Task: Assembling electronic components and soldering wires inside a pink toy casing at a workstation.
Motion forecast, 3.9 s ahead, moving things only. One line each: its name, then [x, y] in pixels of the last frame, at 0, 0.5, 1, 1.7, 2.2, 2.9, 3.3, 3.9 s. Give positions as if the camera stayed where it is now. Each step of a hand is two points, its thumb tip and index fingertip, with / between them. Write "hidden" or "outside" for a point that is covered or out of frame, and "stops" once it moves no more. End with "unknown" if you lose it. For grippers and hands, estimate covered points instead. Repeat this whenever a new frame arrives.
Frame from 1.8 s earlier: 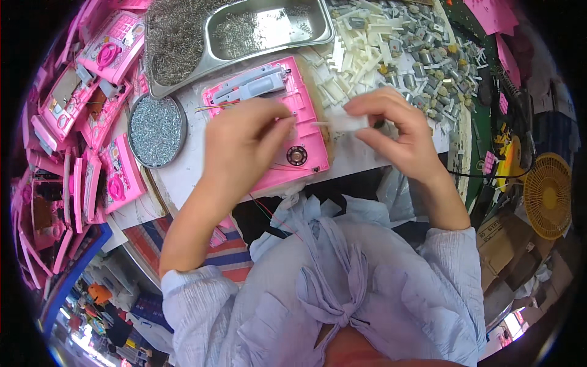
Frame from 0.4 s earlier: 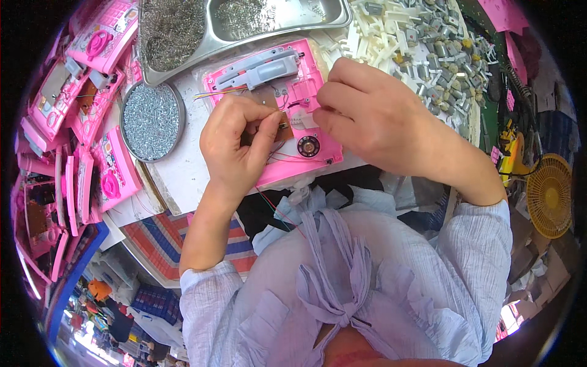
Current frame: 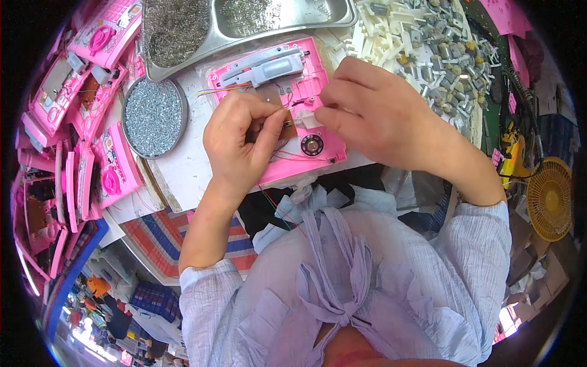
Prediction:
small silver motor: hidden hidden hidden [391, 137] [418, 127] [420, 111] [418, 113] [415, 124]
left hand: [283, 112]/[274, 112] [282, 112]/[273, 115] [303, 155]/[308, 126] [369, 162]/[389, 146] [307, 8]/outside [300, 11]/[296, 2] [338, 3]/outside outside
right hand: [341, 126]/[327, 112] [330, 128]/[318, 112] [417, 43]/[431, 49] [397, 151]/[381, 123] [419, 143]/[415, 109] [417, 127]/[418, 97] [415, 131]/[415, 101] [413, 141]/[413, 113]

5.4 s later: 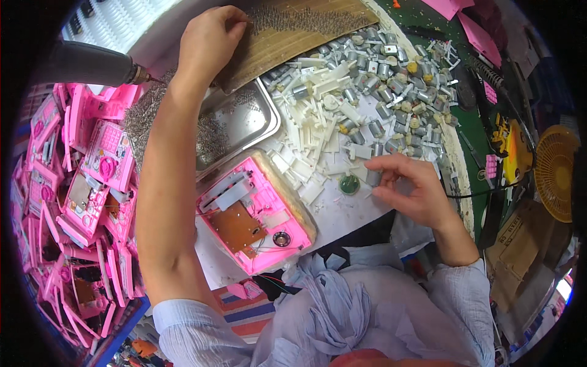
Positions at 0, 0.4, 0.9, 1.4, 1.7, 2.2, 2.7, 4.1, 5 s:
small silver motor: [373, 177] [373, 178] [370, 182] [374, 178] [375, 179] [375, 180] [361, 173] [308, 247] [306, 258]
left hand: [241, 24]/[239, 19] [265, 20]/[261, 14] [261, 22]/[258, 18] [265, 12]/[253, 23] [268, 4]/[253, 23] [262, 73]/[268, 105] [288, 254]/[279, 273] [313, 263]/[296, 237] [296, 264]/[290, 263]
right hand: [376, 192]/[368, 165] [377, 192]/[368, 165] [375, 196]/[366, 169] [378, 194]/[369, 165] [380, 195]/[370, 167] [380, 197]/[372, 170] [369, 183]/[355, 163] [314, 257]/[295, 236] [308, 271]/[291, 268]

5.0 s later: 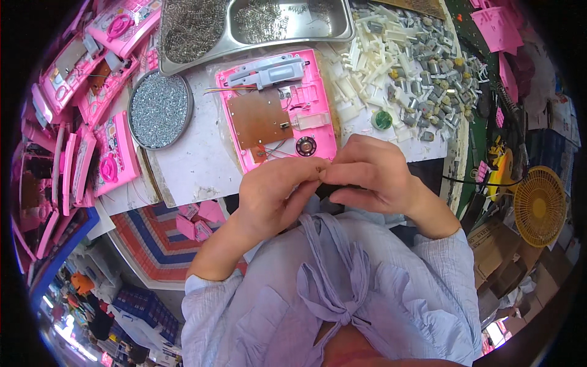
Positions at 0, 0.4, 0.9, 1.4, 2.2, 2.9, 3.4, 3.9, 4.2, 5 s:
small silver motor: [331, 173] [331, 177] [334, 146] [314, 97] [311, 94] hidden hidden [310, 93] stops
black soldering iron: [514, 120] [514, 120] [514, 120] [514, 120] [514, 120] [514, 120] [514, 120] [514, 120] [514, 120] [519, 142]
bunch of thin colored wires: [223, 89] [223, 89] [223, 89] [223, 89] [261, 108] [247, 114] [291, 93] [300, 98] [306, 87] hidden
left hand: [315, 180]/[317, 172] [310, 176]/[308, 168] [298, 137]/[289, 118] [295, 155]/[297, 142] [261, 126]/[258, 124] [240, 144]/[211, 117] [292, 102]/[296, 87] [292, 104]/[294, 97] [296, 99]/[294, 92] [289, 95]/[283, 92]
right hand: [331, 189]/[324, 175] [333, 182]/[327, 166] [347, 152]/[342, 142] [325, 108]/[321, 88] [323, 100]/[319, 85] [277, 103]/[275, 92] [309, 98]/[309, 89] [432, 126]/[436, 120] [505, 151]/[499, 140] [514, 136]/[512, 135]

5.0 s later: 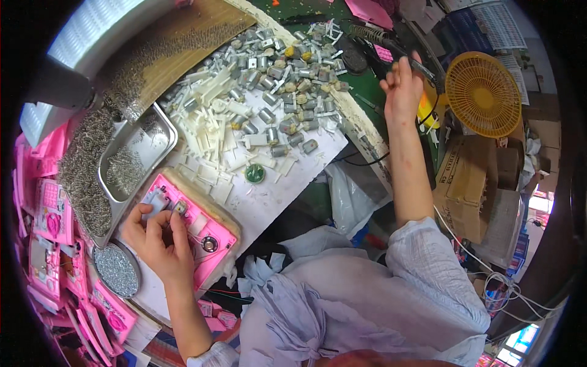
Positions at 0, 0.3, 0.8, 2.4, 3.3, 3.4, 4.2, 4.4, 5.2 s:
black soldering iron: [410, 60] [405, 50] [180, 229] [194, 232] [194, 233] [193, 232] [147, 227] [141, 224] [157, 216]
right hand: [402, 59]/[400, 58] [421, 48]/[415, 45] [262, 188]/[260, 171] [238, 220]/[229, 212] [238, 216]/[230, 211] [238, 216]/[230, 210] [272, 153]/[260, 137] [295, 134]/[275, 119] [274, 163]/[268, 141]

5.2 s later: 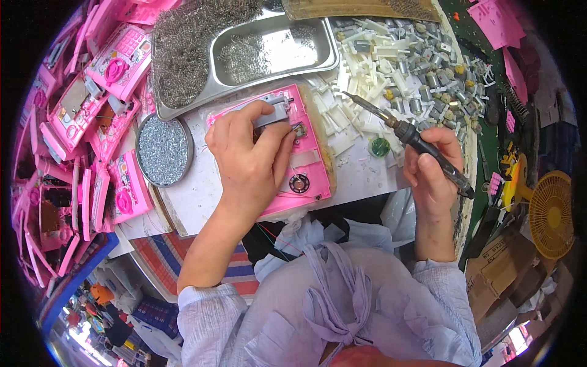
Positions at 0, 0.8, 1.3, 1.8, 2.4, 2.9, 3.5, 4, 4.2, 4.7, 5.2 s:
black soldering iron: [414, 140] [404, 144] [396, 147] [380, 164] [374, 164] [376, 172] [374, 171] [378, 172] [387, 165] [323, 109] [277, 93]
bunch of thin colored wires: [292, 128] [292, 126] [277, 133] [279, 131] [278, 131] [279, 130] [279, 130] [263, 135] [263, 135] [270, 136] [259, 129]
left hand: [287, 137]/[285, 128] [286, 138]/[286, 127] [292, 148]/[289, 143] [294, 145]/[289, 142] [294, 148]/[290, 142] [296, 146]/[291, 138] [296, 147]/[292, 138] [286, 154]/[279, 131] [232, 156]/[217, 133] [259, 135]/[259, 129] [260, 135]/[260, 131]
right hand: [421, 156]/[422, 132] [410, 162]/[412, 137] [401, 166]/[403, 141] [381, 181]/[387, 156] [374, 179]/[379, 155] [370, 186]/[378, 170] [370, 186]/[378, 169] [374, 185]/[383, 169] [384, 182]/[393, 164] [312, 149]/[307, 104] [266, 128]/[248, 88]

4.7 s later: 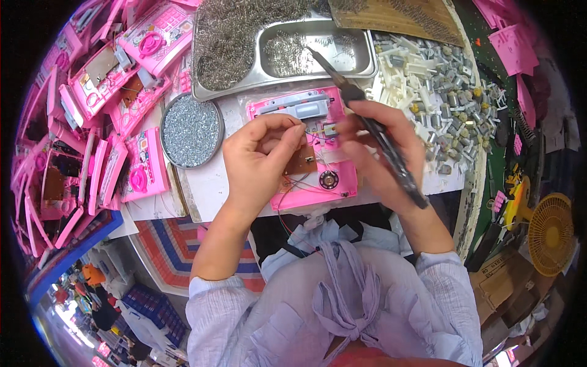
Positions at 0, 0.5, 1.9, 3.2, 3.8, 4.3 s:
black soldering iron: [364, 112] [325, 91] [325, 98] [367, 161] [369, 154] [366, 151]
left hand: [298, 129]/[298, 123] [297, 129]/[297, 126] [295, 128]/[295, 128] [290, 131]/[285, 126] stops
right hand: [348, 147]/[350, 105] [308, 122]/[301, 81] [311, 127]/[305, 94] [361, 168]/[357, 153] [366, 164]/[363, 142] [361, 161]/[358, 139]

